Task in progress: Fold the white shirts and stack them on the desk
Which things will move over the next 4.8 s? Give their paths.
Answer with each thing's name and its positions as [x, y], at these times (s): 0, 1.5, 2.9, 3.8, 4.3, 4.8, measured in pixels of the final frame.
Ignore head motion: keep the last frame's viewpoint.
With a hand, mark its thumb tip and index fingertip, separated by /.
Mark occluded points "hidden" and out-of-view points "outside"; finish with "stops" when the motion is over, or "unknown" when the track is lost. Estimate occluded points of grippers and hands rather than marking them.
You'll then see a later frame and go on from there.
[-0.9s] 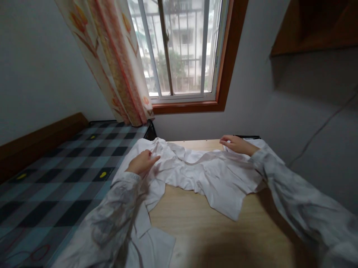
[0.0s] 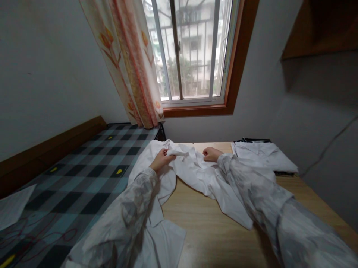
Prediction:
white shirt: [201, 173] [210, 177] [210, 157] [206, 157] [203, 161] [206, 158]
left hand: [176, 157]/[172, 153] [189, 146]/[188, 147] [179, 148]/[173, 147] [172, 150]/[165, 153] [164, 144]/[163, 145] [170, 155]/[160, 156]
right hand: [205, 160]/[204, 157] [201, 152]/[200, 152] [234, 125]/[235, 127] [232, 132]/[237, 133] [234, 143]/[234, 141] [240, 126]/[242, 126]

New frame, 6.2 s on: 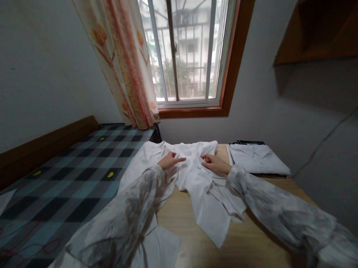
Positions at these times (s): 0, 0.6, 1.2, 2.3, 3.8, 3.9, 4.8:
white shirt: [196, 173] [193, 176] [176, 156] [162, 172] [146, 186] [147, 186] [137, 183]
white button-up shirt: [258, 159] [258, 159] [258, 159] [258, 159] [258, 159] [258, 159] [250, 157]
left hand: [185, 159]/[177, 155] [186, 185]/[177, 171] [160, 142]/[156, 134] [157, 176]/[151, 178] [114, 199]/[117, 188] [123, 190]/[125, 177] [171, 169]/[168, 163]
right hand: [203, 165]/[201, 161] [196, 177]/[201, 157] [186, 133]/[187, 127] [167, 168]/[169, 155] unknown

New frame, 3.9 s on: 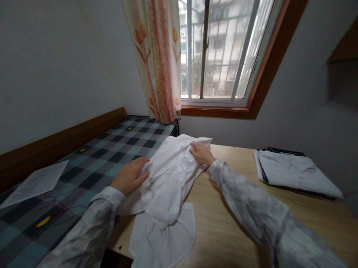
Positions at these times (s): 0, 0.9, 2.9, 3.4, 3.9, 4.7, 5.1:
white shirt: [171, 175] [164, 170] stops
white button-up shirt: [295, 173] [283, 166] [224, 171] [230, 162] [237, 161] [244, 175] [257, 176]
left hand: [151, 174]/[153, 163] [196, 164]/[192, 158] [208, 153]/[207, 152] [204, 149]/[203, 151] [203, 149]/[202, 152] [209, 161]/[209, 160] [213, 161]/[213, 163]

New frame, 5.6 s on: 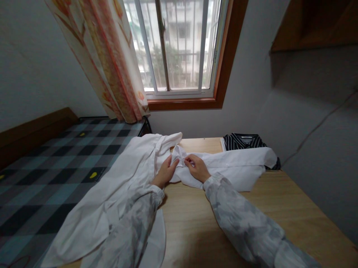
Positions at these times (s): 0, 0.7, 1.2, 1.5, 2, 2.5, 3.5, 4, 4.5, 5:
left hand: [180, 159]/[181, 157] [183, 163]/[178, 164] [183, 164]/[181, 161] [175, 159]/[172, 154] [183, 164]/[184, 158] [191, 169]/[190, 169] [186, 168]/[186, 167] [185, 168]/[185, 165] [194, 170]/[195, 170] [192, 166]/[192, 169]
right hand: [185, 161]/[185, 163] [185, 160]/[185, 162] [188, 158]/[187, 159] [193, 153]/[192, 154] [193, 165]/[193, 167] [191, 164]/[191, 166] [200, 158]/[200, 160] [201, 165]/[201, 167] [196, 167]/[196, 170] [196, 167]/[198, 169]

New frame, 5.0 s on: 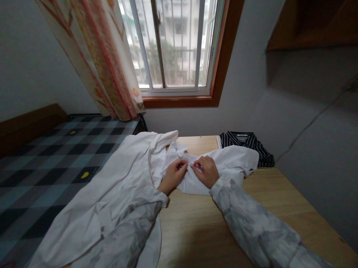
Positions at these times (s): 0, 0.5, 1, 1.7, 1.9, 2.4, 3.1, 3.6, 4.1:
white button-up shirt: [215, 163] [216, 164] [215, 163] [215, 163] [215, 163] [206, 169] [206, 170] [204, 173] [203, 174]
left hand: [188, 165]/[188, 167] [189, 166]/[189, 169] [190, 167]/[190, 168] [190, 165]/[188, 168] [189, 163]/[187, 167] [183, 160]/[183, 164] [195, 178]/[202, 172] [197, 172]/[199, 171] [196, 170]/[197, 170]
right hand: [192, 165]/[194, 167] [190, 168]/[191, 169] [193, 167]/[191, 169] [192, 167]/[190, 169] [192, 167]/[190, 169] [207, 167]/[207, 168] [203, 166]/[202, 167] [200, 168]/[200, 167] [200, 168]/[200, 170]

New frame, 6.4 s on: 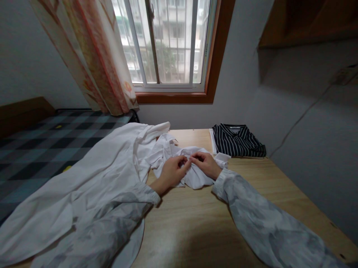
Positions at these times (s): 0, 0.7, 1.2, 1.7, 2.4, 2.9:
white button-up shirt: [192, 165] [191, 166] [191, 167] [192, 165] [192, 156] [209, 176]
left hand: [191, 161]/[188, 167] [189, 164]/[186, 168] [189, 165]/[186, 170] [185, 161]/[185, 164] [170, 145]/[168, 150] [168, 172]/[162, 174]
right hand: [189, 159]/[189, 160] [188, 159]/[190, 160] [190, 157]/[191, 159] [198, 148]/[198, 150] [214, 145]/[216, 147] unknown

